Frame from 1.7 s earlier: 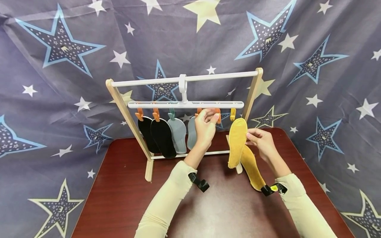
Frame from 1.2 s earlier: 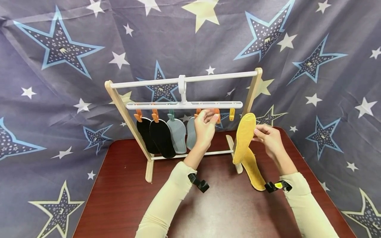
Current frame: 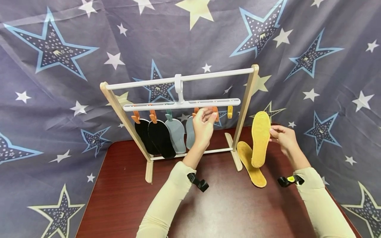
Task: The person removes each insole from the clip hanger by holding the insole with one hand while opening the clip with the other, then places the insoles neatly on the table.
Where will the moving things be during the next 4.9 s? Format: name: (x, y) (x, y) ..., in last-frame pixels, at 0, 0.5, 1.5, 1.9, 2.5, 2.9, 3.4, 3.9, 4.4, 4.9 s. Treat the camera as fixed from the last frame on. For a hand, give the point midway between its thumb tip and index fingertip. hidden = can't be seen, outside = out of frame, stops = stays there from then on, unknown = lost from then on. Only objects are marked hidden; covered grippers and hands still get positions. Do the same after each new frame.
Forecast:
yellow insole: (260, 138) (263, 148) (259, 155) (256, 158) (253, 161) (253, 163) stops
right hand: (263, 129) (262, 136) (256, 142) (252, 146) (249, 149) (248, 150) stops

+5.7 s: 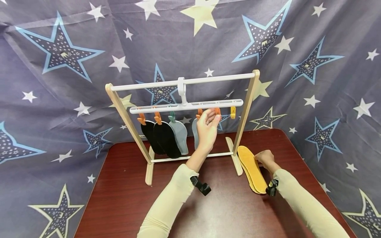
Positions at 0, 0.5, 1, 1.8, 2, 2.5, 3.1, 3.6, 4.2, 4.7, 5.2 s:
light blue insole: (195, 135) (195, 135) (195, 135) (195, 135) (195, 135) (195, 135) (195, 135) (195, 135) (195, 135) (195, 135) (205, 141)
left hand: (212, 112) (212, 111) (212, 111) (209, 113) (200, 112) (189, 112) (189, 112) (194, 110) (196, 111) stops
right hand: (249, 158) (249, 158) (249, 158) (250, 158) (250, 155) (246, 140) (227, 131) (215, 132) (212, 135) (212, 137) (211, 138)

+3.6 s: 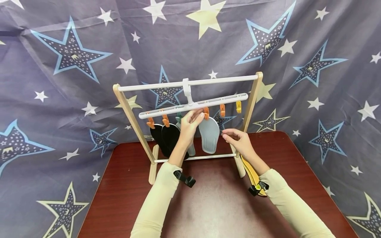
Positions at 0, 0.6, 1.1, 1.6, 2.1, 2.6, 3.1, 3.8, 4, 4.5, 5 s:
right hand: (218, 133) (216, 136) (215, 138) (215, 139) stops

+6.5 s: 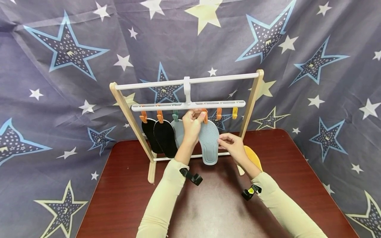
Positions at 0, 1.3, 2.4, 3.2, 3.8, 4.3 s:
light blue insole: (210, 142) (214, 144) (219, 145) (223, 144) (229, 144) (231, 143)
right hand: (213, 139) (217, 140) (223, 141) (227, 140) (232, 139) (234, 139)

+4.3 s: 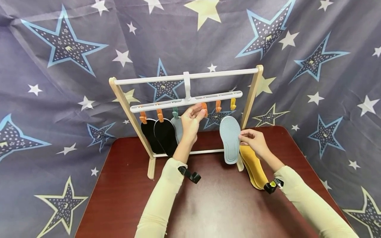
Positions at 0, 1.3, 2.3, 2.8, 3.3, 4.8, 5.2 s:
light blue insole: (230, 139) (234, 139) (251, 142) (255, 145) (256, 149) (254, 158) (254, 160)
right hand: (234, 135) (237, 135) (252, 137) (257, 140) (257, 143) (254, 150) (253, 152)

